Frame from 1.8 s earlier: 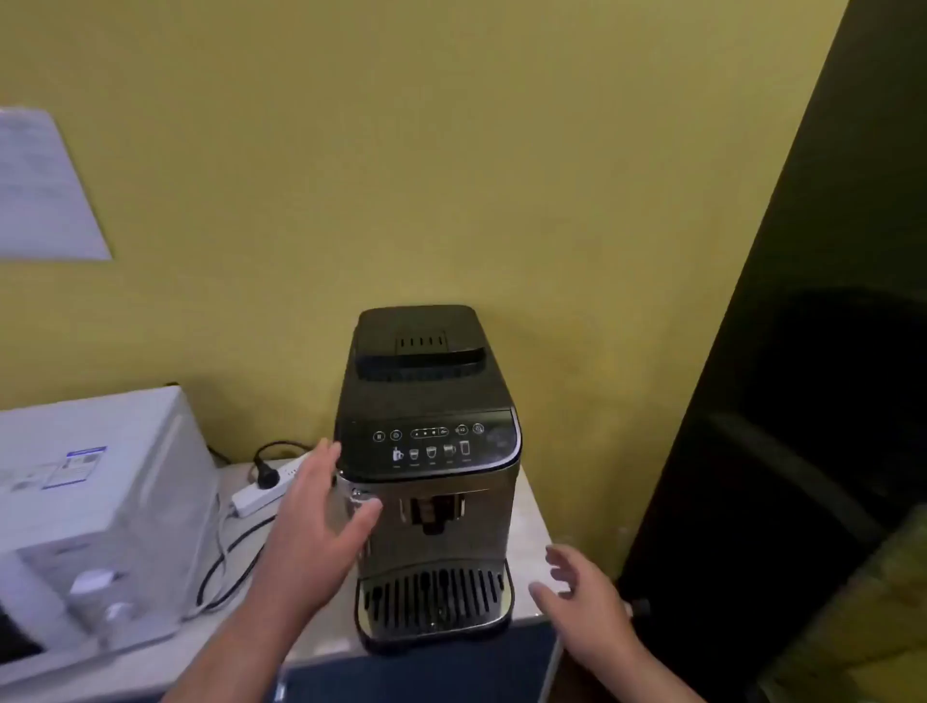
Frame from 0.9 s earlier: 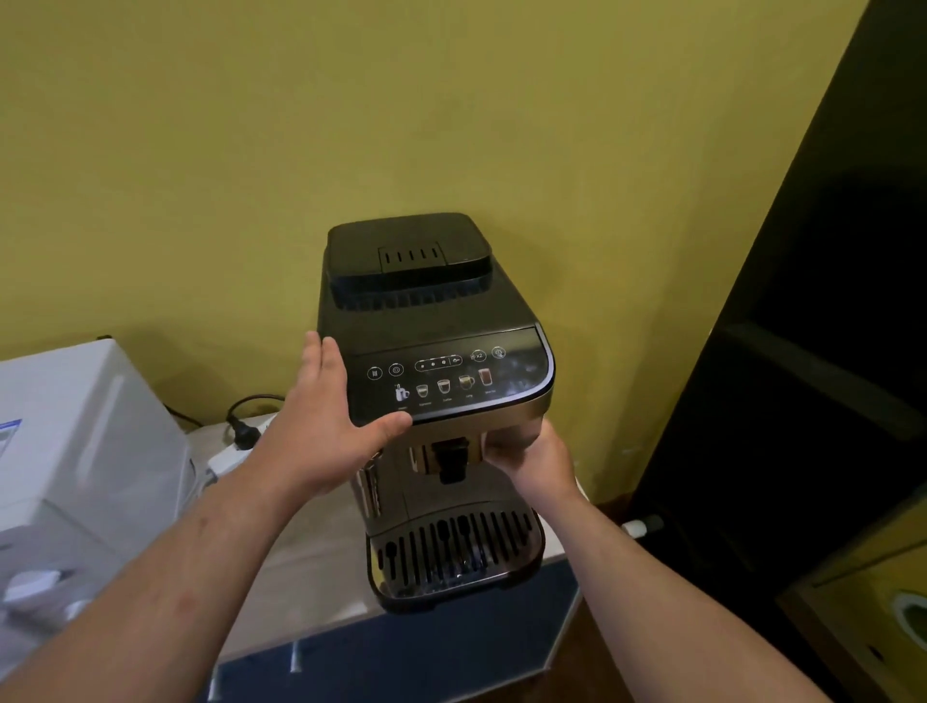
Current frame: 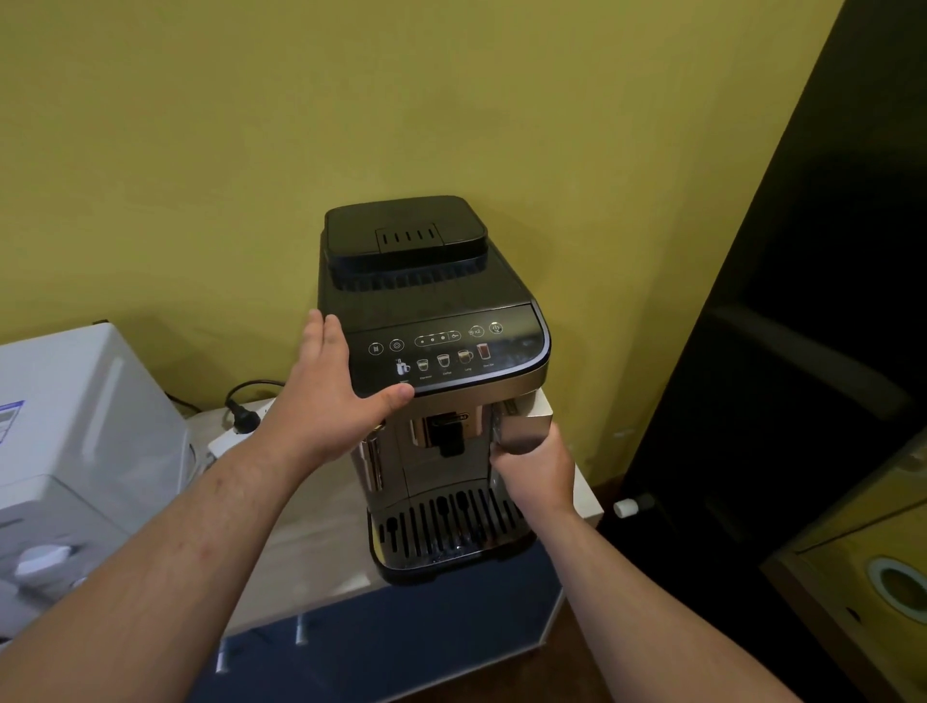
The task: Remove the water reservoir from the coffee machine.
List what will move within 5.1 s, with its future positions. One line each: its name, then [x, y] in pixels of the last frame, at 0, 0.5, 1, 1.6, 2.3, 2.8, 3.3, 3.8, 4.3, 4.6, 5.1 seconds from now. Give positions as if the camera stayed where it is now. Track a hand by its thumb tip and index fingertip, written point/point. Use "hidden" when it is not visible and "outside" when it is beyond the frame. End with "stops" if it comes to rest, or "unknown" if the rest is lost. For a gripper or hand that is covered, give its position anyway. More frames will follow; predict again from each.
clear water reservoir with silver front: [521, 426] [527, 438] [529, 437] [540, 460] [575, 514] [637, 600] [786, 702] [844, 684] [898, 626] [857, 575] [747, 462]
narrow clear reservoir lid: hidden [522, 400] [523, 404] [529, 417] [553, 456] [609, 528] [724, 599] [755, 587] [775, 530] [682, 501] [568, 476]
left hand: [409, 384]/[328, 307] [408, 384]/[328, 308] [407, 383]/[329, 306] [405, 385]/[328, 308] [405, 384]/[327, 310] [405, 388]/[339, 317] [744, 620]/[714, 631] [781, 582]/[758, 578] [808, 520]/[796, 539] [687, 497]/[693, 489] [607, 478]/[556, 455]
right hand: [488, 448]/[519, 426] [499, 472]/[531, 448] [491, 470]/[532, 445] [505, 510]/[548, 472] [545, 612]/[599, 574] outside outside outside outside outside [780, 566]/[815, 514]

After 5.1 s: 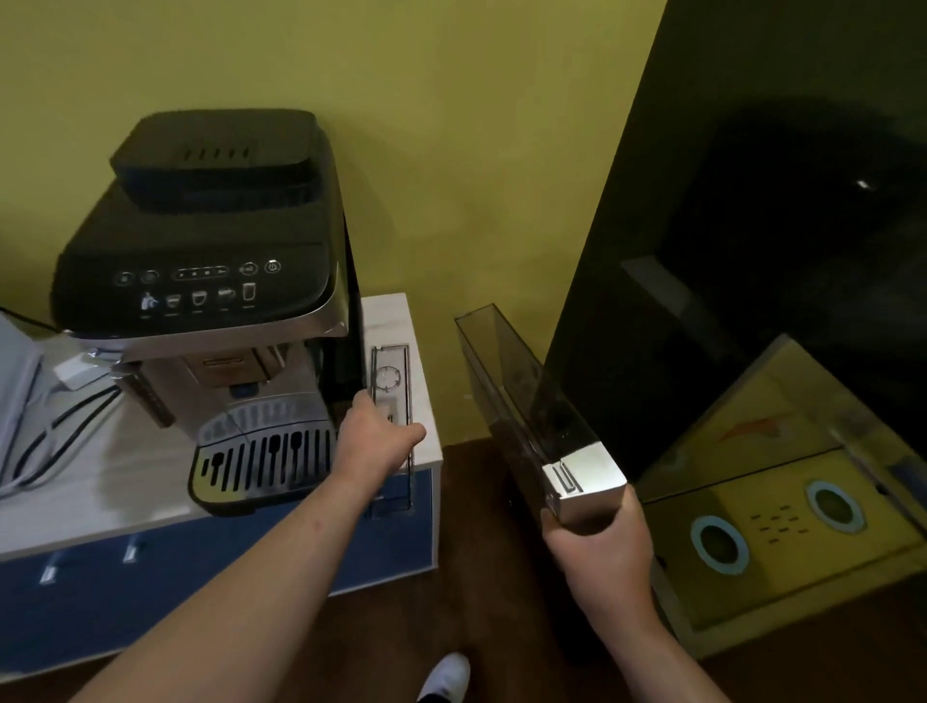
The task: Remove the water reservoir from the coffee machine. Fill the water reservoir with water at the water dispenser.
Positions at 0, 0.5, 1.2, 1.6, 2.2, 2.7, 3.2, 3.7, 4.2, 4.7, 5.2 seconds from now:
clear water reservoir with silver front: [533, 423] [521, 397] [519, 392] [514, 413] [586, 612] outside outside outside outside outside outside
narrow clear reservoir lid: [391, 423] [404, 394] [397, 386] [399, 416] stops
left hand: [418, 429]/[381, 403] [425, 398]/[381, 380] [421, 381]/[376, 364] [432, 333]/[421, 331] [402, 432]/[443, 440] [470, 553]/[526, 572] outside/[760, 700] outside outside outside outside
right hand: [536, 522]/[580, 477] [524, 481]/[558, 444] [526, 476]/[557, 434] [554, 486]/[581, 432] outside/[743, 587] outside outside unknown

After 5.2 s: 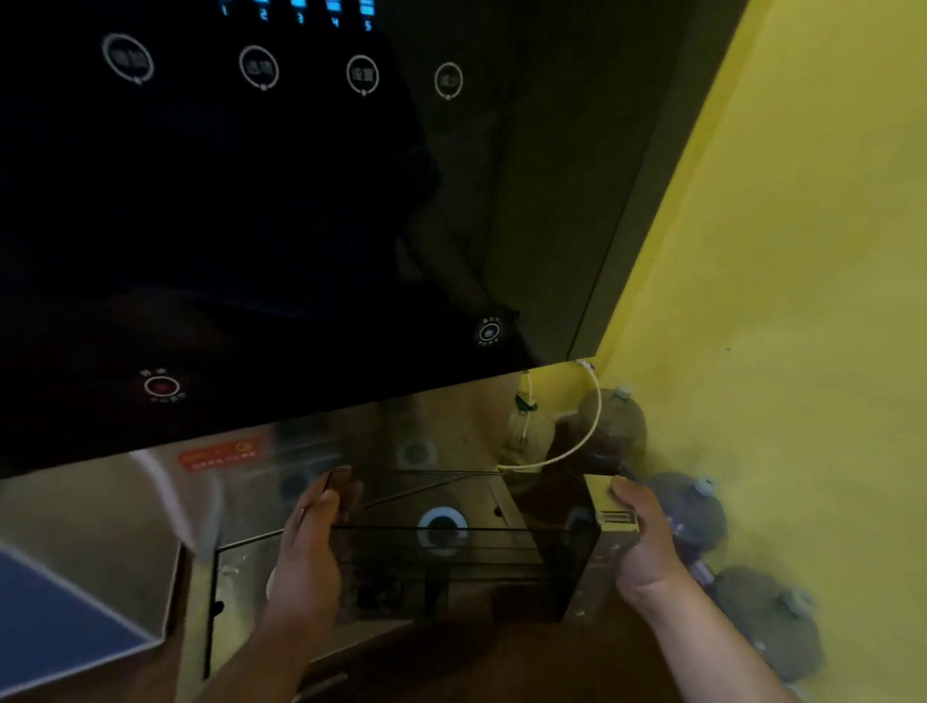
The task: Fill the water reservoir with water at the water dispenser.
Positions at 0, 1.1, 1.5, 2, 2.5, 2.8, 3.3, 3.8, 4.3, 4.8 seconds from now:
clear water reservoir with silver front: [475, 545] [495, 447] [489, 445] [506, 430] [486, 442] [490, 438] [494, 432] [493, 432] [485, 432] [484, 432]
left hand: [327, 481]/[347, 473] [393, 443]/[402, 437] [439, 441]/[409, 430] [510, 399]/[487, 326] [368, 445]/[347, 436] [376, 437]/[375, 427] [378, 431]/[388, 418] [377, 431]/[395, 426] [366, 433]/[360, 421] [365, 434]/[353, 423]
right hand: [604, 478]/[578, 499] [568, 374]/[559, 397] [566, 380]/[542, 398] [563, 373]/[539, 392] [558, 372]/[528, 392] [562, 370]/[532, 392] [563, 369]/[539, 388] [561, 369]/[538, 388] [555, 365]/[531, 388] [554, 365]/[533, 387]

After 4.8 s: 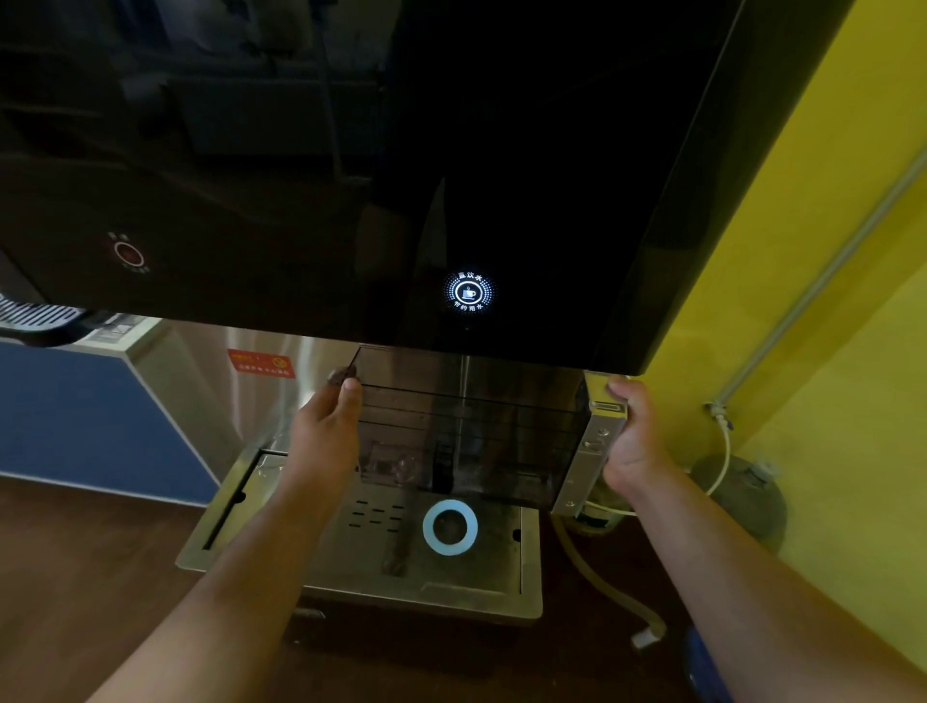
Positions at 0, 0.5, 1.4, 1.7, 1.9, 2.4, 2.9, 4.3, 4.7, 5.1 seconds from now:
left hand: [348, 379]/[354, 369] [350, 381]/[356, 368] [347, 381]/[358, 368] [346, 382]/[357, 371] [346, 382]/[356, 370] [350, 380]/[369, 373] [348, 378]/[360, 370] [449, 419]/[445, 339] [464, 401]/[449, 287] [405, 383]/[395, 325]

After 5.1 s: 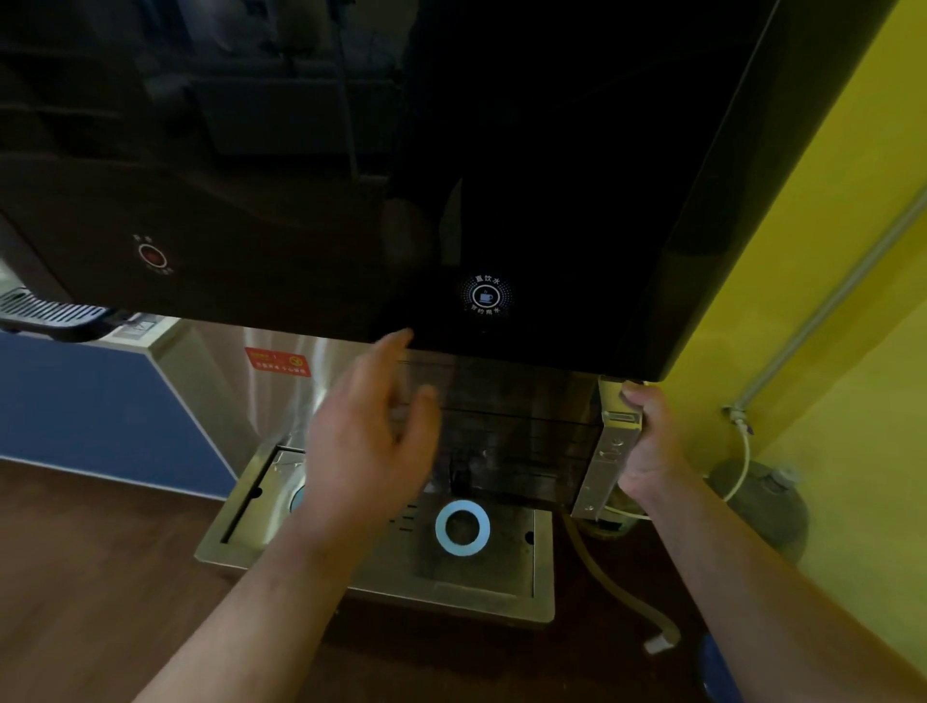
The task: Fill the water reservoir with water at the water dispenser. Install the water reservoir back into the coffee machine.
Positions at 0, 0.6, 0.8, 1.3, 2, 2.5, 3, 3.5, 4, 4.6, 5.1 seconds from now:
clear water reservoir with silver front: [504, 438] [456, 495] [429, 530] [221, 580] outside outside outside outside outside outside outside
left hand: [421, 386]/[412, 327] [294, 464]/[320, 446] [244, 493]/[280, 470] outside/[71, 549] outside outside outside outside outside outside outside
right hand: [614, 388]/[577, 402] [592, 428]/[548, 446] [573, 450]/[529, 471] [391, 496]/[377, 511] [63, 436]/[117, 455] [49, 362]/[59, 389] [17, 314]/[37, 341] outside/[11, 292] [28, 226]/[29, 240] [54, 229]/[28, 231] [146, 278]/[146, 279]

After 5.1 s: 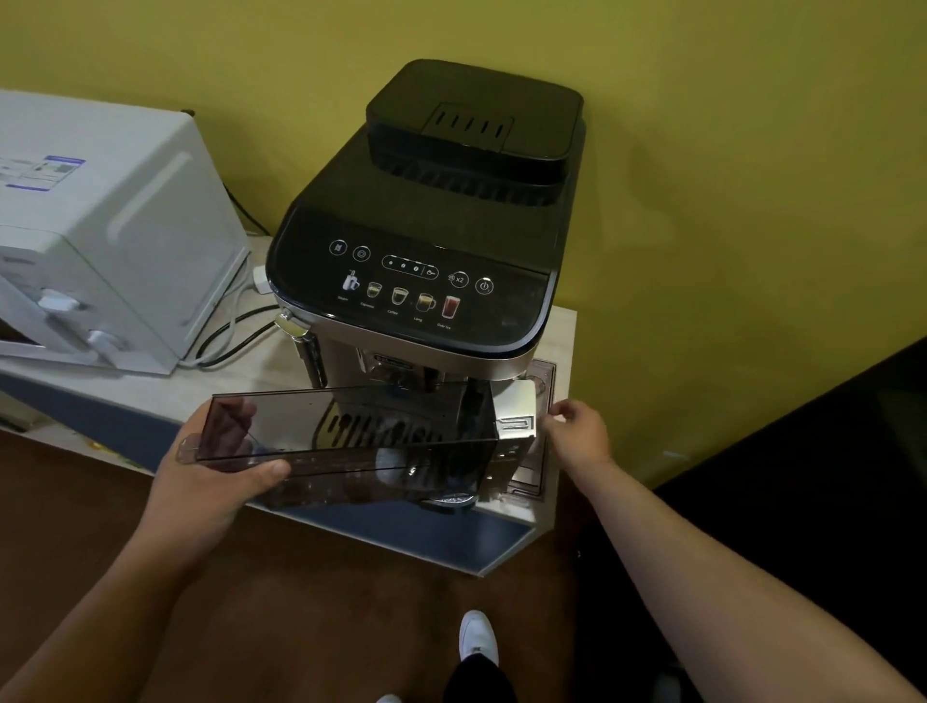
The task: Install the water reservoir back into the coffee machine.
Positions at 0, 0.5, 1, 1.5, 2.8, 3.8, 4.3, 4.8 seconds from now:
clear water reservoir with silver front: [368, 445] [368, 446] [368, 448] [368, 458] [357, 462] [370, 457] [376, 459] [367, 531]
narrow clear reservoir lid: [535, 429] [541, 432] [631, 436] [647, 409] [337, 429] [355, 431] [356, 434] [370, 481]
left hand: [284, 472]/[262, 406] [282, 473]/[257, 409] [283, 476]/[263, 406] [286, 476]/[262, 408] [285, 484]/[257, 423] [279, 491]/[263, 422] [270, 491]/[268, 420] [267, 488]/[282, 418]
right hand: [542, 414]/[543, 417] [534, 433]/[539, 435] [641, 440]/[640, 452] [666, 463]/[665, 459] [356, 425]/[352, 425] [502, 495]/[496, 417] [505, 518]/[488, 441] [464, 676]/[493, 557]

